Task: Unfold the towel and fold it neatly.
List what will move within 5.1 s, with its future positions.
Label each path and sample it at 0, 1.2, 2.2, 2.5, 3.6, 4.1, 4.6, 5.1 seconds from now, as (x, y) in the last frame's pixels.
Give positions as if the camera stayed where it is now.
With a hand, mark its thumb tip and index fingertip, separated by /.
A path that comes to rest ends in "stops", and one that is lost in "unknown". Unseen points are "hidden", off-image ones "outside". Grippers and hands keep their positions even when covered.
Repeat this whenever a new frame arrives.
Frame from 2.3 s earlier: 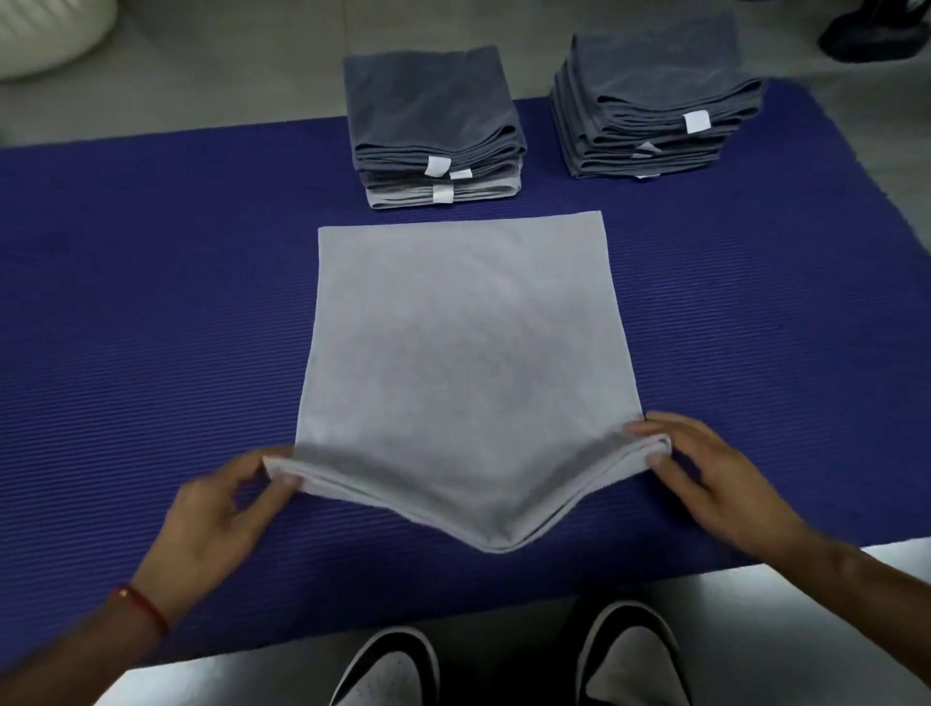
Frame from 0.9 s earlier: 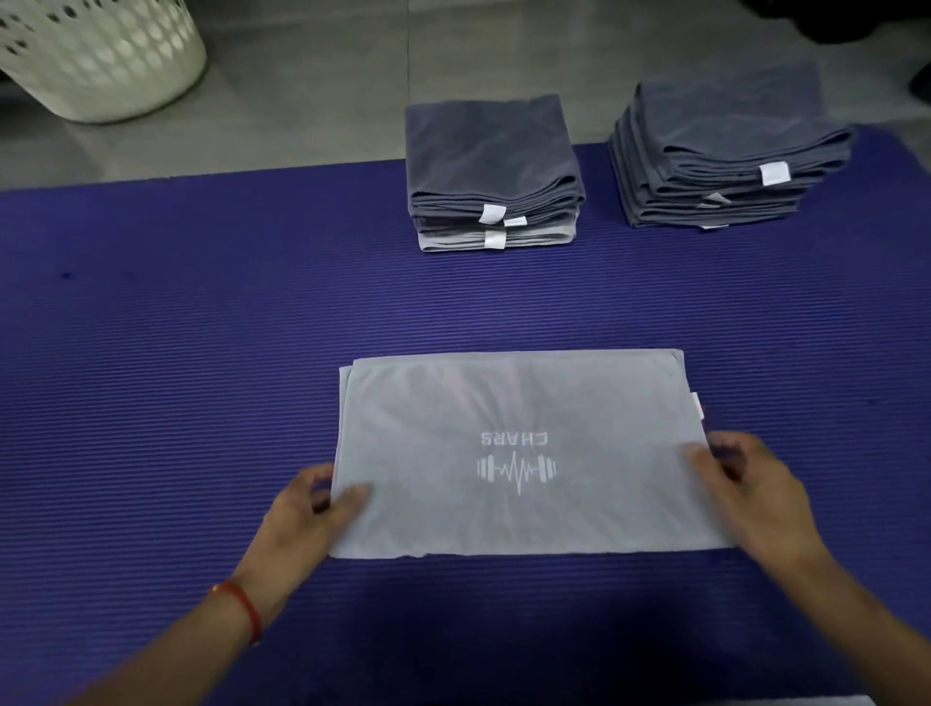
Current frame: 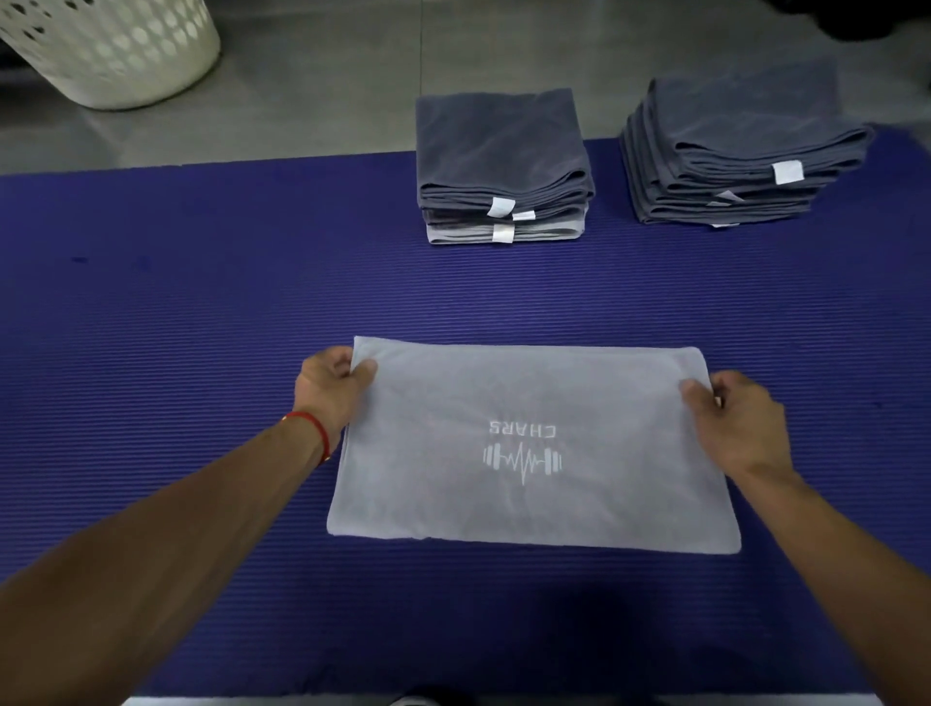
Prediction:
light gray towel: (531, 447) (529, 438) (433, 442) (443, 444) (529, 215) (493, 146) stops
left hand: (373, 365)/(374, 365) (577, 415)/(577, 367) (385, 390)/(414, 330) (427, 391)/(421, 355) (431, 181)/(442, 196) (383, 214)/(373, 204) outside unknown
right hand: (689, 377)/(699, 405) (652, 352)/(661, 355) (481, 484)/(517, 462) (499, 468)/(512, 471) (632, 187)/(618, 190) (580, 215)/(577, 213) outside unknown

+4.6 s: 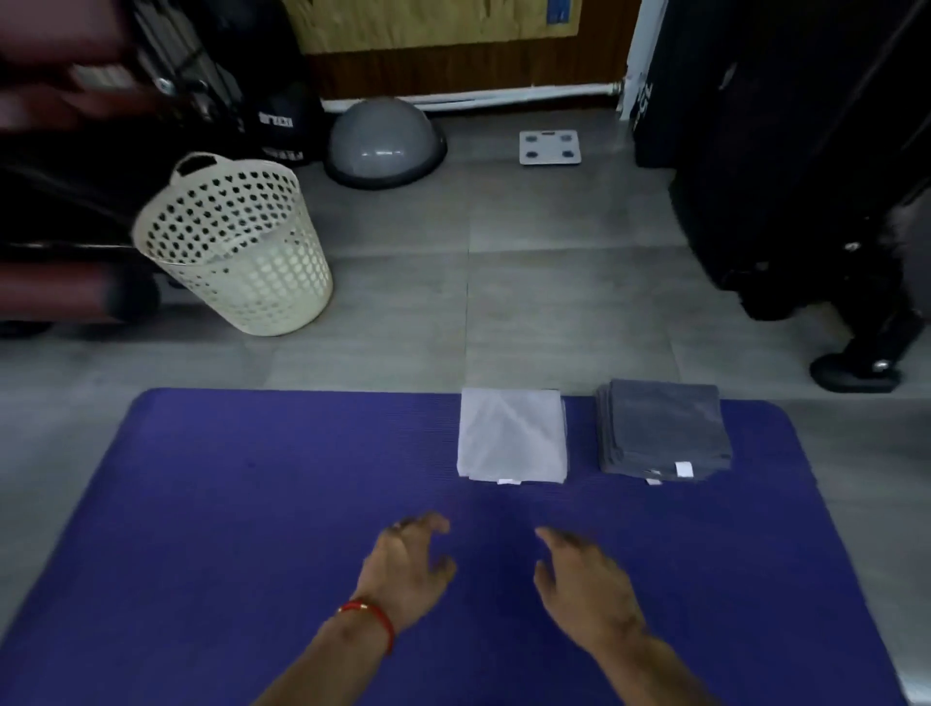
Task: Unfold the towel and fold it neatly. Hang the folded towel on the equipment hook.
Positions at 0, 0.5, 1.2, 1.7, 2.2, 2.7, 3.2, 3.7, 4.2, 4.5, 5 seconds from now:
dark gray towel: (668, 425) (668, 425) (668, 425) (668, 425) (668, 425) (668, 425) (668, 425) (688, 379) outside outside outside
left hand: (448, 559)/(448, 533) outside/(46, 231) outside outside outside (721, 224)/(738, 230) (692, 312)/(709, 318) (715, 268)/(739, 282) outside outside outside
right hand: (537, 554)/(537, 516) (270, 483)/(319, 401) (341, 94)/(365, 86) outside (581, 47)/(596, 80) (655, 308)/(673, 327) (694, 395)/(718, 398) (713, 355)/(712, 355) outside outside outside

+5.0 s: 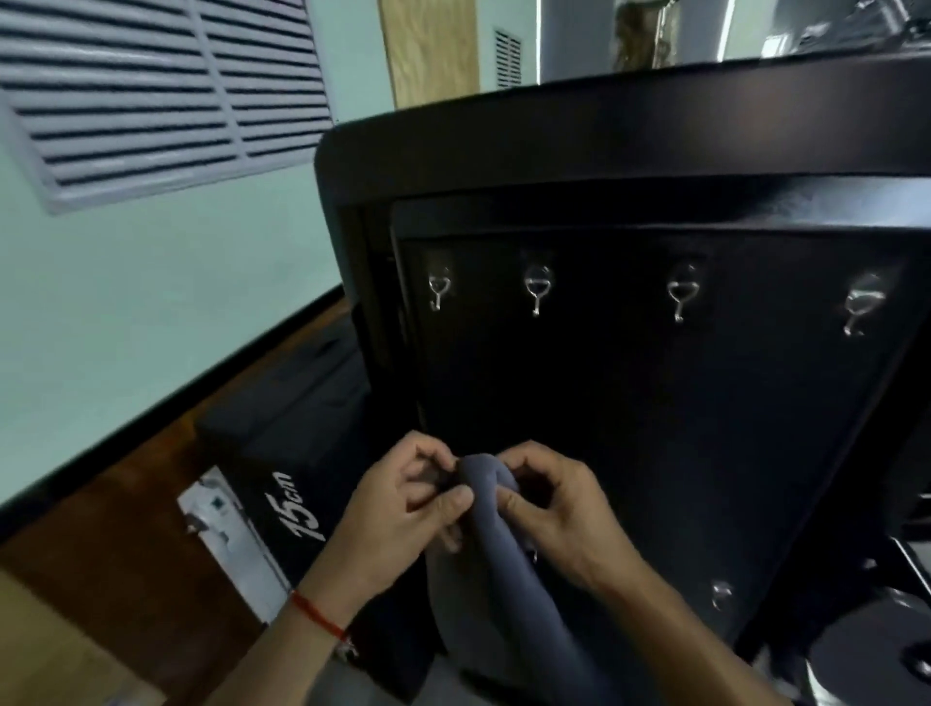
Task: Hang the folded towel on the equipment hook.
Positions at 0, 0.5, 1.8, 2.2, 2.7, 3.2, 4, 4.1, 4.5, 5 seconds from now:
dark gray towel: (509, 582) (427, 405) (433, 405) (438, 409) (431, 402) stops
left hand: (471, 491)/(460, 468) (408, 293)/(415, 298) (422, 328)/(433, 300) (423, 338)/(430, 299) (504, 466)/(523, 437) outside outside outside outside outside
right hand: (490, 486)/(487, 475) (445, 293)/(443, 295) (450, 332)/(447, 309) (434, 338)/(445, 311) (580, 516)/(582, 485) outside outside outside outside outside

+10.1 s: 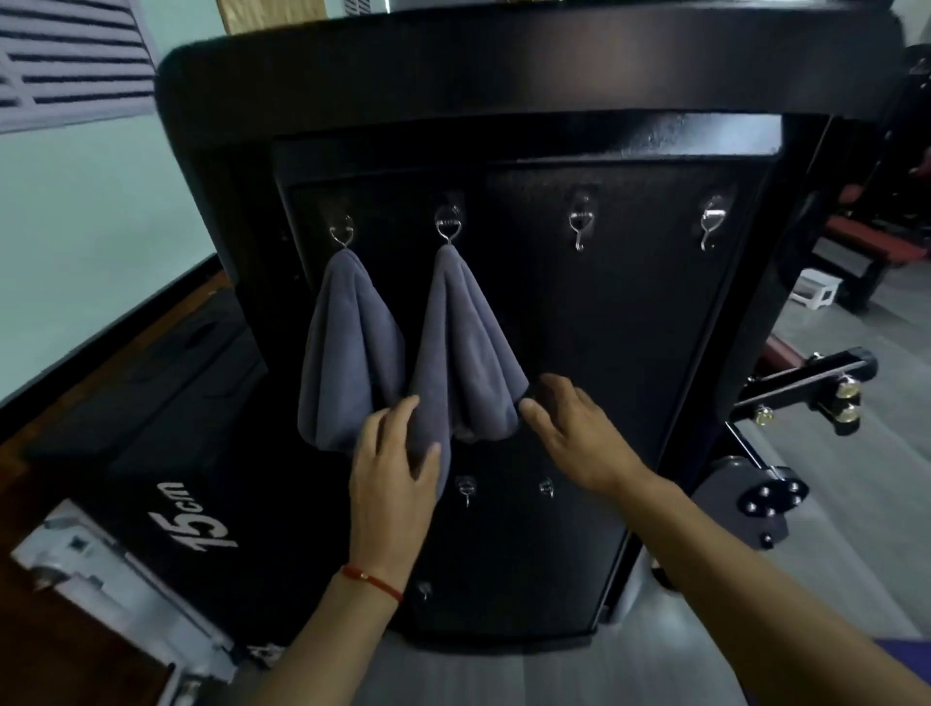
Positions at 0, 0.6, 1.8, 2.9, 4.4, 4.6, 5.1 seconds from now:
dark gray towel: hidden outside outside (903, 699) (713, 610) (713, 540) (633, 346)
left hand: (439, 446)/(416, 399) (774, 608)/(789, 578) outside (828, 690)/(816, 677) (652, 472)/(659, 450) (645, 396)/(647, 383) (566, 226)/(562, 232)
right hand: (524, 400)/(538, 381) (823, 650)/(812, 626) outside outside (698, 494)/(669, 490) (668, 398)/(667, 381) (627, 216)/(623, 213)

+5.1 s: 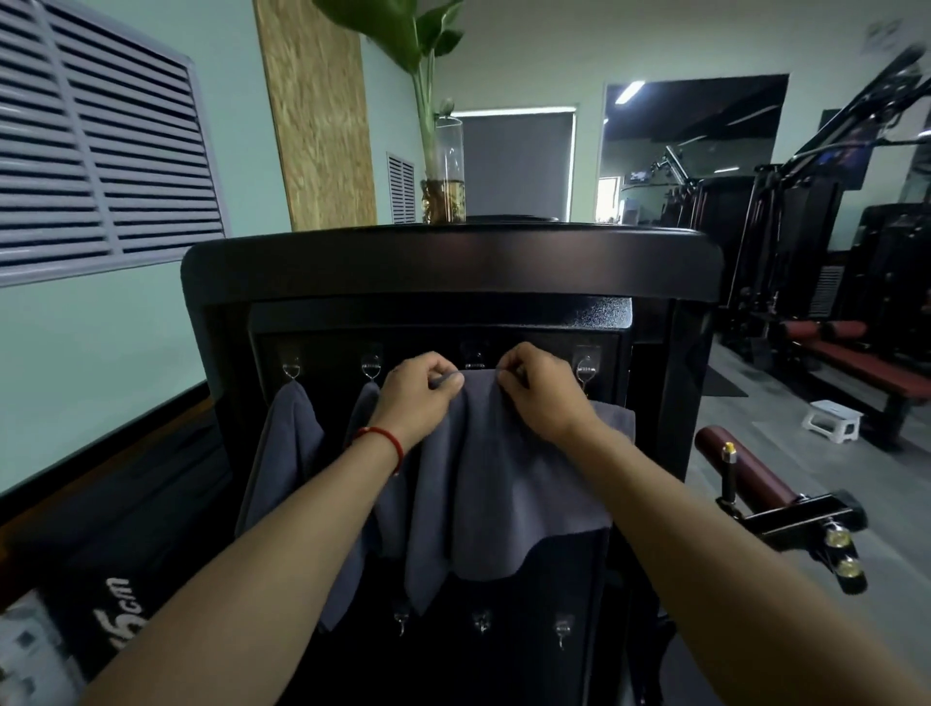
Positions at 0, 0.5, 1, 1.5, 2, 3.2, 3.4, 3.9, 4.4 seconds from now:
dark gray towel: (502, 480) (472, 497) (481, 506) (501, 516) (498, 474) hidden hidden hidden hidden
left hand: (455, 376)/(453, 381) (462, 396)/(465, 404) (485, 399)/(485, 382) (483, 413)/(479, 385) (509, 534)/(446, 474) outside outside outside outside
right hand: (504, 372)/(502, 368) (493, 407)/(482, 408) (496, 434)/(479, 408) (578, 600)/(556, 560) (549, 579)/(540, 513) outside outside outside outside

